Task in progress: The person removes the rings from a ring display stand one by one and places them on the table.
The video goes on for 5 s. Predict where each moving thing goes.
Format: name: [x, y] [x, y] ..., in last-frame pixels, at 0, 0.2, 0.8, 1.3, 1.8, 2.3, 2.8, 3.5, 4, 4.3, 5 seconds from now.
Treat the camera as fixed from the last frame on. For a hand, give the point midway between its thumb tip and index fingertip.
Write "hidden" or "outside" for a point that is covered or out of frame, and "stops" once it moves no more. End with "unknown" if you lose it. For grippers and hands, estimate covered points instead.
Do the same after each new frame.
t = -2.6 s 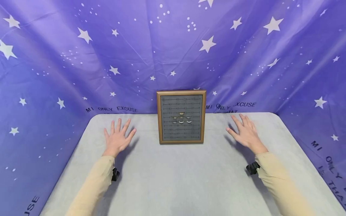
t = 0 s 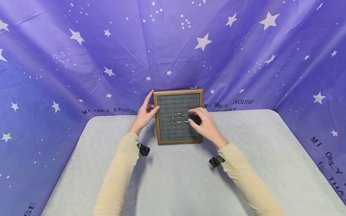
gold ring: [179, 113] [179, 113] [179, 113] [179, 114] [179, 114] [181, 114] [187, 115] [196, 118] [203, 120] [209, 123] [217, 127]
right hand: [191, 116] [187, 115] [181, 115] [181, 114] [182, 115] [184, 114] [190, 114] [200, 119] [207, 122] [213, 125] [221, 129]

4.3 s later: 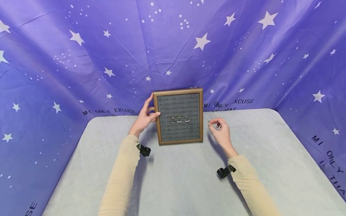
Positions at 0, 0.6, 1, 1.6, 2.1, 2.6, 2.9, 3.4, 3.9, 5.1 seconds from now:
gold ring: [209, 122] [217, 127] [220, 131] [221, 134] [221, 135] [221, 134] hidden hidden hidden [221, 135]
right hand: [213, 125] [221, 129] [225, 132] [225, 135] [225, 136] [225, 135] [223, 131] [215, 124] [202, 121] [177, 117]

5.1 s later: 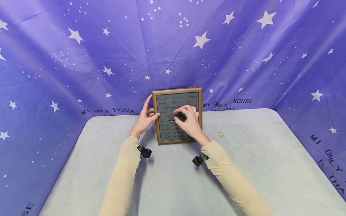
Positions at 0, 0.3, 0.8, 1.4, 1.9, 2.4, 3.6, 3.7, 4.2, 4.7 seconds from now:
thin metal ring: [172, 117] [172, 117] [171, 117] [171, 118] [176, 117] [182, 120] [197, 126] [199, 127] [209, 128] [220, 129]
right hand: [176, 116] [175, 117] [174, 117] [174, 118] [178, 117] [184, 120] [200, 126] [202, 127] [212, 130] [224, 131]

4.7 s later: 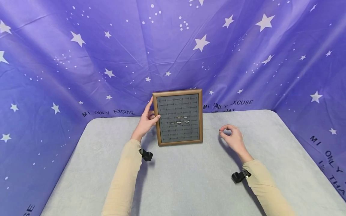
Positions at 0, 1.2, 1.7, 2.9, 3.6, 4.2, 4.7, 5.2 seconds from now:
thin metal ring: [220, 130] [228, 134] [228, 134] hidden hidden [228, 134] stops
right hand: [224, 132] [232, 134] [232, 135] [223, 129] [209, 127] [200, 122] [192, 119] [184, 120]

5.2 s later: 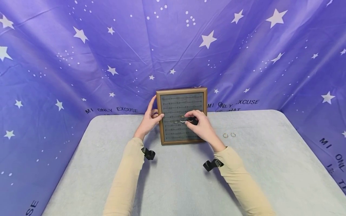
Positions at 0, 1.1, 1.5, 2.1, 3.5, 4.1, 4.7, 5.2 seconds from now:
thin gold ring: [183, 117] [182, 118] [182, 118] [185, 117] [205, 120] [215, 123] [227, 127] [233, 131]
right hand: [188, 119] [184, 119] [185, 119] [188, 118] [208, 121] [219, 125] [231, 128] [238, 132]

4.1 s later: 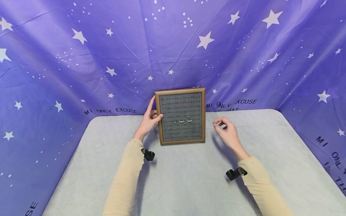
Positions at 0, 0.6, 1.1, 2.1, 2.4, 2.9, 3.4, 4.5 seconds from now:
thin gold ring: [214, 123] [225, 126] [232, 130] [238, 134] [238, 134] hidden hidden [239, 134]
right hand: [218, 124] [229, 127] [236, 131] [243, 135] [242, 134] [237, 131] [223, 128] [199, 120]

